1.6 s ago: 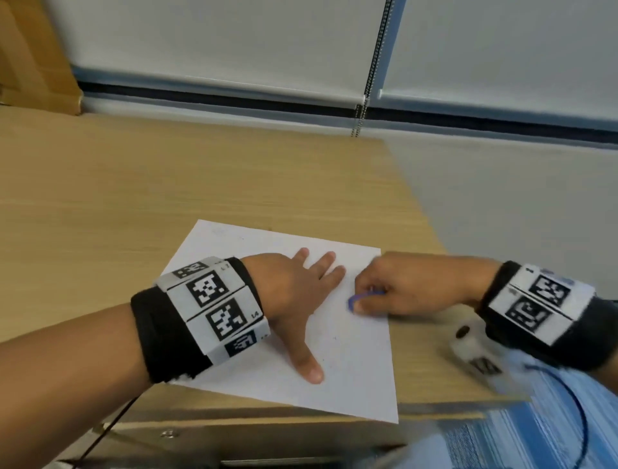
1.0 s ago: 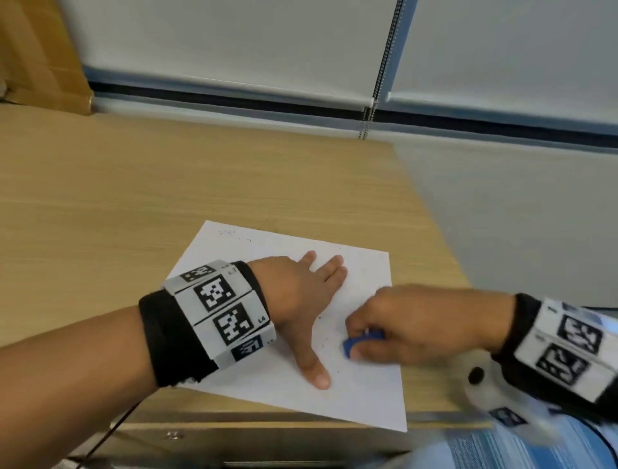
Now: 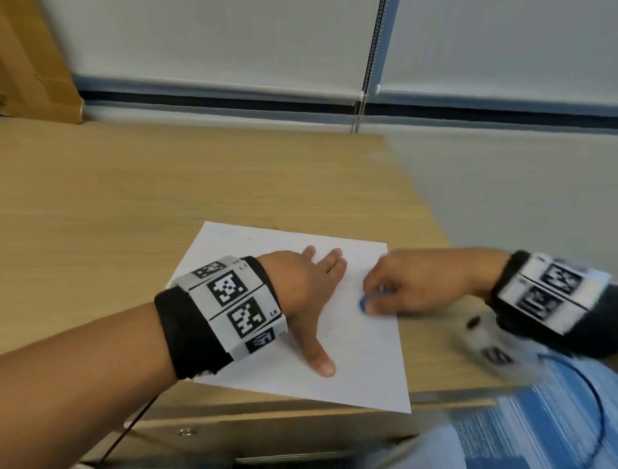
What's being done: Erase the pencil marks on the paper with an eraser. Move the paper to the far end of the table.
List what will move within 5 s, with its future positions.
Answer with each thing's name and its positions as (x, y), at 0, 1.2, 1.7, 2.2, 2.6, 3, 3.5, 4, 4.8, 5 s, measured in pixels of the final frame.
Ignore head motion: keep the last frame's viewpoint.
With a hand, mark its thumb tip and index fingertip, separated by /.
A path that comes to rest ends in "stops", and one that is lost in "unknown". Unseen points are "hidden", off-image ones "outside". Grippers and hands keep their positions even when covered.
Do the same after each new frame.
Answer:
white sheet of paper: (293, 310) (293, 310) (293, 310) (293, 310) (293, 310) (293, 305) (279, 271) (275, 186) (248, 173) (239, 114)
blue eraser: (368, 302) (348, 288) (365, 300) (385, 220) (374, 214) (374, 214) (374, 214) (374, 214) (379, 217) (383, 216)
left hand: (324, 374)/(346, 257) (323, 372)/(342, 253) (271, 352)/(276, 254) (247, 321)/(242, 246) (170, 322)/(180, 263) (176, 327)/(193, 251) (178, 276)/(160, 210) (150, 170)/(153, 181) (137, 159)/(138, 172) (110, 96)/(118, 110)
right hand: (360, 301)/(385, 305) (345, 289)/(357, 295) (374, 306)/(398, 318) (391, 223)/(398, 217) (376, 210)/(381, 207) (327, 269)/(326, 235) (322, 219)/(318, 205) (319, 131)/(310, 106) (381, 216)/(387, 200) (387, 219)/(388, 214)

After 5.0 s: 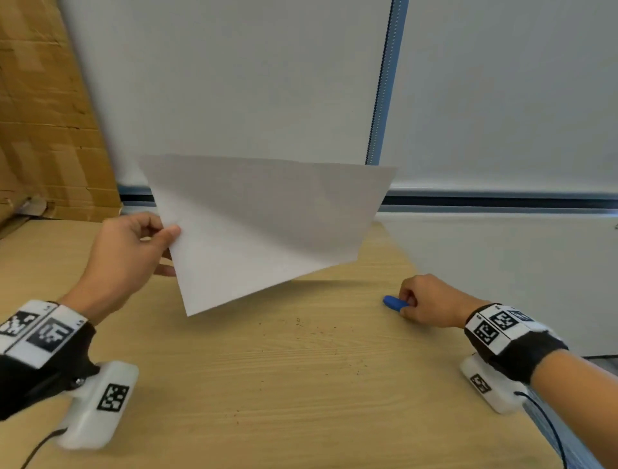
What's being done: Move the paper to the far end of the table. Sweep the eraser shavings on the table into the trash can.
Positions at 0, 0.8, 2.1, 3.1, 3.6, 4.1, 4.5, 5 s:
white sheet of paper: (268, 224) (275, 261) (303, 253) stops
blue eraser: (395, 304) (319, 266) (334, 262) stops
dark eraser shavings: (319, 334) (319, 334) (319, 334) (319, 334) (319, 334) (319, 334) (346, 352) (377, 373)
left hand: (175, 225)/(178, 234) (220, 248)/(217, 258) (327, 356)/(312, 308) (341, 362)/(316, 320) unknown
right hand: (400, 308)/(400, 303) (319, 266)/(329, 266) (479, 446)/(458, 375) (490, 416)/(495, 411) unknown

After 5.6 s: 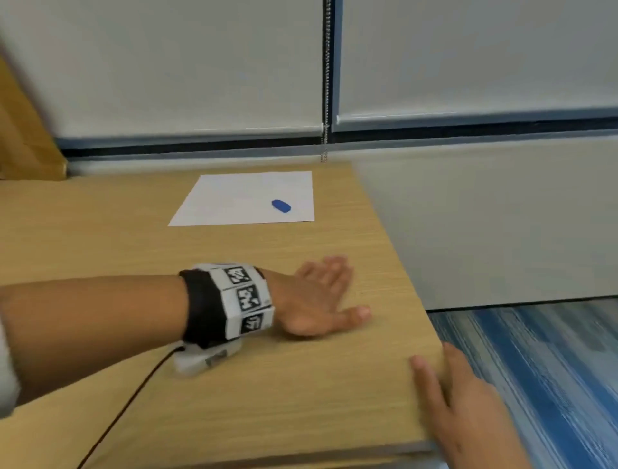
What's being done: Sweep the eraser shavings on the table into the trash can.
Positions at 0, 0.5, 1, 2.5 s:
dark eraser shavings: (308, 342) (315, 361) stops
left hand: (369, 314)/(349, 271) (185, 375)/(150, 315) (374, 375)/(328, 313) unknown

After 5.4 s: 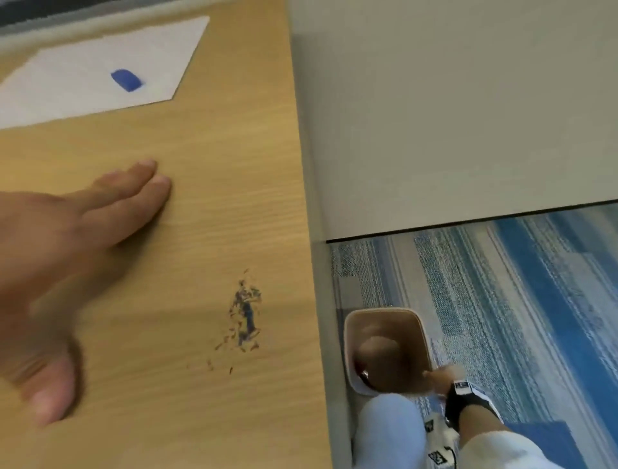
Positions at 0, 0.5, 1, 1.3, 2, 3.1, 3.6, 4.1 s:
beige trash can: (388, 352) (389, 333) (434, 309) (516, 357) outside (540, 422) (473, 299) hidden
right hand: (421, 378)/(435, 381) (427, 345)/(429, 346) (530, 315)/(542, 321) outside unknown

